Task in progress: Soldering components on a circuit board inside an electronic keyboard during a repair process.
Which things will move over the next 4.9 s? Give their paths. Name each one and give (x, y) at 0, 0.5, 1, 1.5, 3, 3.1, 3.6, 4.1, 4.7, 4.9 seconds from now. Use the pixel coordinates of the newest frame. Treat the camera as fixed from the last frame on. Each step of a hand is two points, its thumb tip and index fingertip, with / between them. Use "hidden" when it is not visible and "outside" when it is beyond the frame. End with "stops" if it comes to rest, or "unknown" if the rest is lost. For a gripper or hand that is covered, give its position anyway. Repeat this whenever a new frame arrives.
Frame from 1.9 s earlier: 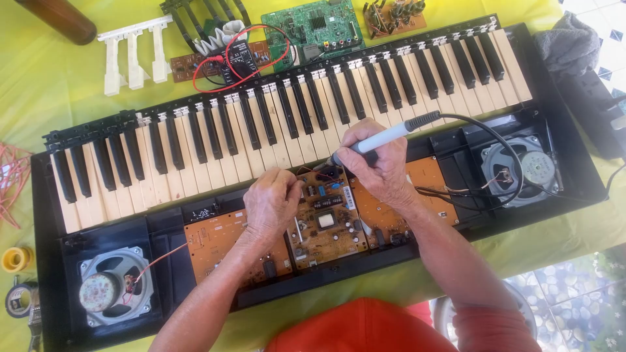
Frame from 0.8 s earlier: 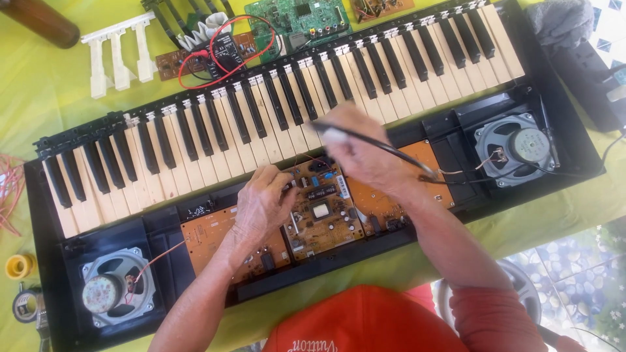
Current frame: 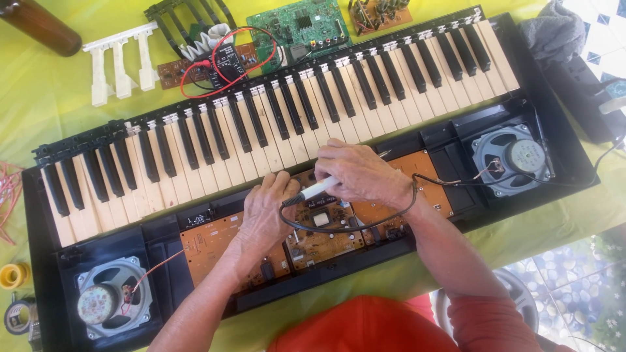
white and grey soldering iron: (319, 188) (320, 181) (342, 155) (413, 135) (420, 163) (420, 163) (421, 165) (416, 166) (396, 181) (395, 181)
right hand: (323, 181)/(326, 180) (320, 178)/(322, 175) (324, 159)/(328, 162) (387, 130)/(366, 150) (384, 162)/(384, 158) (384, 162)/(383, 158) (384, 163)/(384, 159) (377, 169)/(376, 161) (363, 190)/(365, 178) (362, 187)/(364, 177)

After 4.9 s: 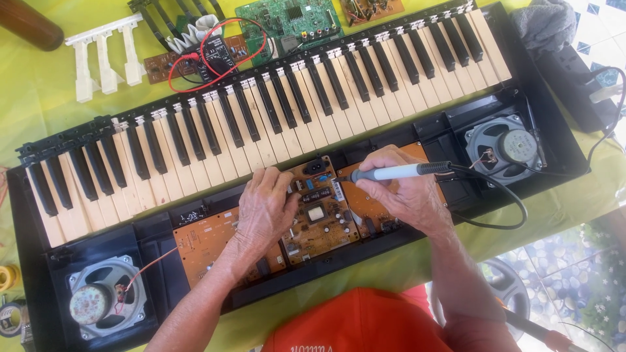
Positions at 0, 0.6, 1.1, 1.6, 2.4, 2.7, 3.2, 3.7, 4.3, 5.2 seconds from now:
white and grey soldering iron: (391, 173) (354, 174) (351, 174) (346, 169) (369, 195) (384, 196) (370, 195) (364, 185) (367, 191) (427, 198)
right hand: (358, 179)/(361, 169) (335, 183)/(337, 177) (332, 180)/(335, 177) (331, 184)/(335, 180) (346, 193)/(345, 188) (354, 196)/(355, 186) (346, 194)/(347, 184) (342, 185)/(345, 179) (343, 189)/(348, 185) (382, 187)/(389, 183)

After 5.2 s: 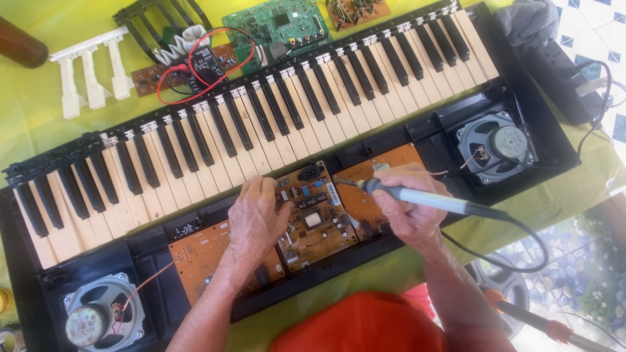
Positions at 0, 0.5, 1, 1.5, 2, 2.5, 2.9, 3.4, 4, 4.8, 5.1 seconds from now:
white and grey soldering iron: (421, 198) (404, 205) (397, 210) (395, 213) (414, 220) (396, 218) (388, 216) (408, 212) (408, 234) (394, 275) (409, 269)
left hand: (288, 209)/(274, 190) (288, 209)/(275, 190) (293, 212)/(275, 190) (300, 209)/(275, 192) (302, 209)/(276, 194) (301, 209)/(275, 194) (302, 208)/(275, 195) (301, 206)/(275, 194) (303, 207)/(275, 194) (306, 203)/(276, 195) (304, 207)/(276, 193)
right hand: (376, 189)/(382, 185) (366, 204)/(373, 199) (361, 209)/(368, 203) (362, 209)/(366, 204) (379, 213)/(381, 209) (361, 216)/(368, 210) (354, 214)/(359, 208) (372, 209)/(377, 205) (372, 223)/(374, 220) (360, 252)/(366, 249) (374, 247)/(380, 247)

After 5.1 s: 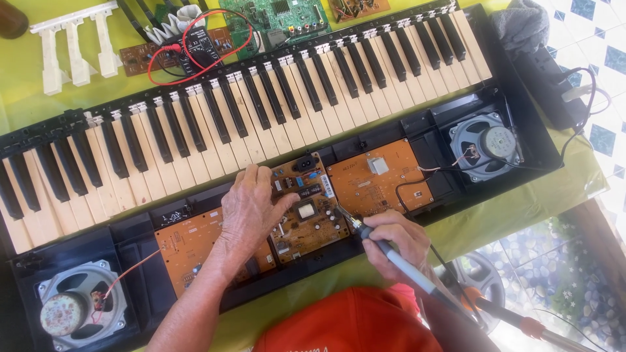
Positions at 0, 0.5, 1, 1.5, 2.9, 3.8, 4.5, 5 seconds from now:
white and grey soldering iron: (399, 262) (395, 247) (414, 231) (363, 117) (336, 135) (354, 135) (390, 147) (316, 159)
left hand: (296, 199)/(268, 184) (297, 199)/(269, 184) (294, 200)/(267, 183) (292, 200)/(267, 183) (297, 189)/(270, 183) (297, 190)/(271, 184) (289, 192)/(269, 187) (283, 181)/(279, 182)
right hand: (365, 240)/(371, 240) (359, 225)/(365, 229) (368, 226)/(372, 216) (322, 131)/(321, 138) (309, 145)/(316, 152) (323, 139)/(330, 152) (345, 149)/(349, 158) (306, 166)/(309, 164)

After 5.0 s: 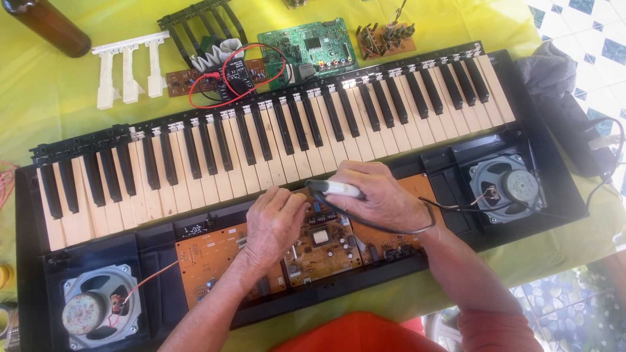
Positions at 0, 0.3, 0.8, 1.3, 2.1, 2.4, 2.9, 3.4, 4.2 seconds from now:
white and grey soldering iron: (338, 189) (322, 198) (314, 202) (311, 202) (319, 194) (310, 199) (317, 193) (313, 191) (385, 155)
left hand: (303, 204)/(299, 205) (302, 203)/(297, 206) (304, 201)/(300, 205) (297, 200)/(296, 205) (297, 199)/(298, 204) (305, 202)/(304, 202) (302, 201)/(302, 203) (305, 202)/(307, 203) (321, 208)/(319, 191)
right hand: (329, 194)/(331, 193) (322, 200)/(324, 195) (316, 201)/(322, 194) (314, 195)/(317, 192) (322, 196)/(323, 196) (316, 200)/(317, 200) (317, 200)/(318, 200) (310, 195)/(317, 195) (353, 160)/(353, 177)

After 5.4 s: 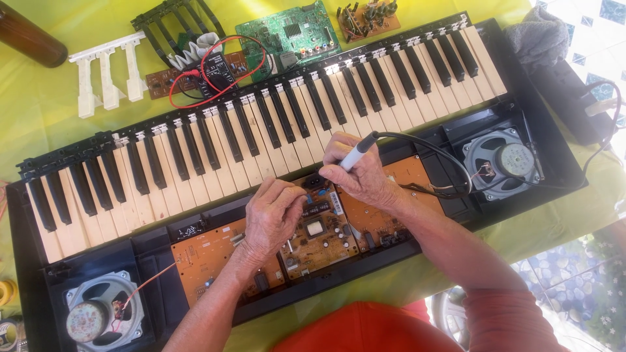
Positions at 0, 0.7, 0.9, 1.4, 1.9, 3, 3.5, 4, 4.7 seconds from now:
white and grey soldering iron: (351, 158) (346, 169) (332, 172) (320, 175) (325, 167) (324, 163) stops
left hand: (304, 192)/(304, 194) (300, 191)/(300, 194) (300, 190)/(300, 193) (301, 188)/(303, 187) (301, 189)/(301, 189) (304, 186)/(307, 185) (300, 180)/(294, 185) (289, 185)/(290, 190) (302, 187)/(302, 185)
right hand: (318, 166)/(330, 173) (320, 190)/(327, 187) (317, 196)/(322, 191) (308, 190)/(313, 188) (312, 186)/(315, 182) (311, 182)/(315, 179) stops

